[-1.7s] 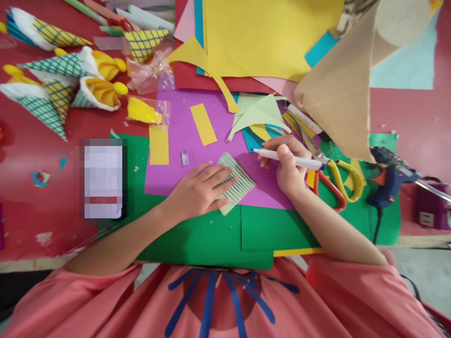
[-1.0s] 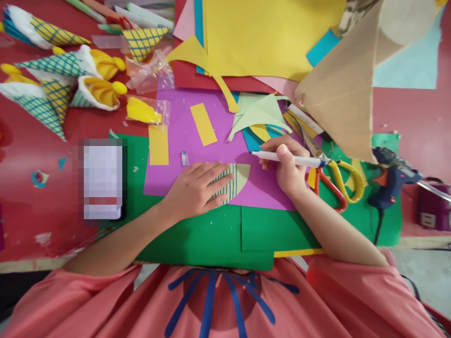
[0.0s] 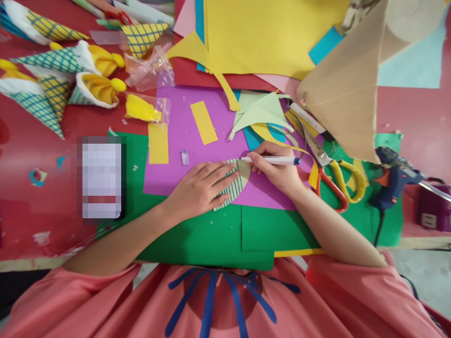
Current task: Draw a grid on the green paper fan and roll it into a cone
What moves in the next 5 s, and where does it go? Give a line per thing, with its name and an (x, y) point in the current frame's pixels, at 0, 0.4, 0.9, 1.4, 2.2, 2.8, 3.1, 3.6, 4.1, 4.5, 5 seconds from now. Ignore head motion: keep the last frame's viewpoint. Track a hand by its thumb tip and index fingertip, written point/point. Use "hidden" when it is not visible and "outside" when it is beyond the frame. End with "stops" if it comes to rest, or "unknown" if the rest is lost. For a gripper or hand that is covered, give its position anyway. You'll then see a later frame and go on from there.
striped light green paper fan: (228, 180) (228, 180) (227, 178) (226, 175) (226, 173) stops
left hand: (227, 194)/(239, 175) (227, 193)/(238, 175) (226, 192)/(239, 173) (224, 188)/(238, 170) (224, 186)/(236, 168) (222, 184)/(234, 166) unknown
right hand: (248, 155)/(253, 163) (251, 154)/(256, 164) (249, 155)/(253, 164) (249, 156)/(253, 165) (249, 158)/(252, 166) (250, 160)/(253, 168) (248, 160)/(251, 168) (247, 162)/(252, 170) (246, 164)/(253, 173) (246, 167)/(254, 175) (249, 164)/(255, 173)

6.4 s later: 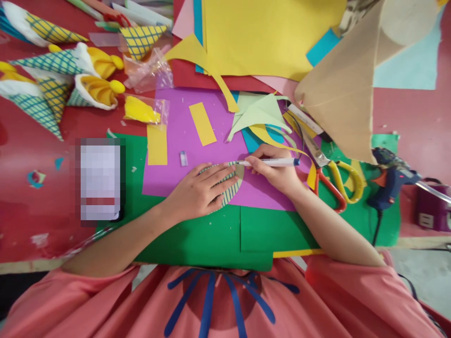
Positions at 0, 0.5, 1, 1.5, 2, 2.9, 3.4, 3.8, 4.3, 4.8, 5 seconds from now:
right hand: (247, 158)/(250, 166) (245, 160)/(248, 166) (246, 161)/(250, 168) (247, 162)/(249, 168) (245, 164)/(251, 173) (245, 165)/(250, 172) (244, 167)/(251, 175) (244, 169)/(253, 178) (252, 154)/(255, 164) (247, 158)/(251, 167) (248, 158)/(252, 167)

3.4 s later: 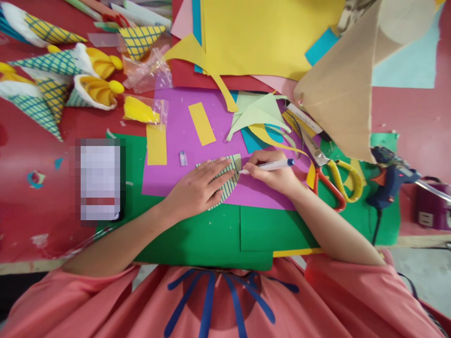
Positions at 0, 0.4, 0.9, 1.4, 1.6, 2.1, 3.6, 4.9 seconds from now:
white marker with blue end: (267, 166) (267, 167) (274, 159) (270, 161) (269, 162) (272, 162) (269, 163) (270, 159)
left hand: (220, 188)/(236, 172) (220, 188)/(235, 173) (222, 194)/(237, 177) (224, 196)/(238, 181) (224, 196)/(238, 181) (223, 196)/(240, 181) (224, 192)/(238, 176) (223, 193)/(238, 177)
right hand: (243, 167)/(251, 175) (243, 169)/(252, 177) (251, 153)/(254, 163) (247, 158)/(251, 167) (247, 157)/(251, 166) (247, 159)/(253, 169) (246, 161)/(251, 169) (249, 154)/(253, 163)

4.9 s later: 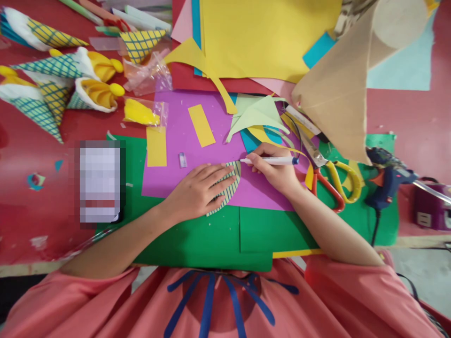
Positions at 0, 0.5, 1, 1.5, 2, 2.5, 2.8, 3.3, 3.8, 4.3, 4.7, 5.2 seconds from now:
striped light green paper fan: (221, 184) (222, 184) (222, 184) (223, 183) (230, 181) (220, 175) (222, 182) (201, 157) (222, 177) stops
white marker with blue end: (269, 161) (271, 161) (270, 162) (277, 158) (281, 155) (265, 175) (267, 179) (277, 159) (274, 160) (268, 160) stops
left hand: (223, 194)/(237, 178) (223, 195)/(237, 179) (222, 194)/(238, 179) (221, 190)/(232, 169) (222, 199)/(238, 185) (222, 193)/(235, 171) (218, 191)/(223, 167) (217, 182)/(225, 161) (222, 195)/(236, 180) (222, 195)/(236, 181) (223, 195)/(237, 182) (222, 195)/(237, 178)
right hand: (248, 155)/(252, 165) (249, 155)/(254, 166) (249, 156)/(254, 168) (256, 151)/(258, 162) (265, 145)/(253, 147) (244, 175)/(233, 160) (250, 184)/(234, 169) (262, 149)/(254, 149) (258, 153)/(253, 154) (251, 154)/(253, 162) stops

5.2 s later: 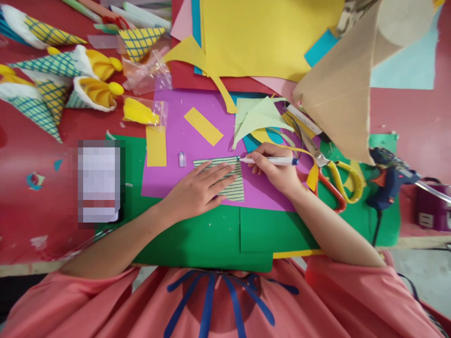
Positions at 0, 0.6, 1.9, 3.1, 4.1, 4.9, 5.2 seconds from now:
striped light green paper fan: (223, 177) (221, 174) (221, 171) (221, 170) stops
right hand: (251, 154)/(250, 164) (253, 154)/(251, 163) (246, 158)/(252, 167) (245, 160)/(255, 172) stops

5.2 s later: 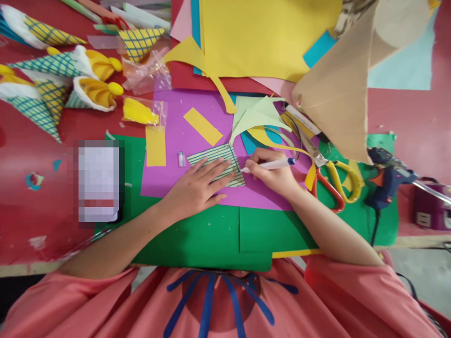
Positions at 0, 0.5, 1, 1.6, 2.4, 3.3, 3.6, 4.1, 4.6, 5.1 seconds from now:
striped light green paper fan: (218, 167) (218, 167) (219, 166) (218, 167) (218, 167) (229, 181) (229, 182) (229, 182) (229, 181) (230, 177)
left hand: (222, 194)/(238, 174) (223, 196)/(238, 180) (223, 196)/(237, 181) (223, 196)/(238, 181) (223, 196)/(238, 181) (223, 197)/(237, 185) (221, 197)/(236, 186) (221, 197)/(237, 186) (222, 197)/(236, 186) (224, 197)/(237, 180)
right hand: (245, 161)/(257, 173) (246, 163)/(259, 175) (246, 161)/(259, 173) (246, 167)/(260, 177) (245, 171)/(259, 181) (249, 155)/(252, 160) (246, 156)/(250, 163) (243, 158)/(247, 162) (244, 156)/(249, 163) (246, 155)/(250, 164)

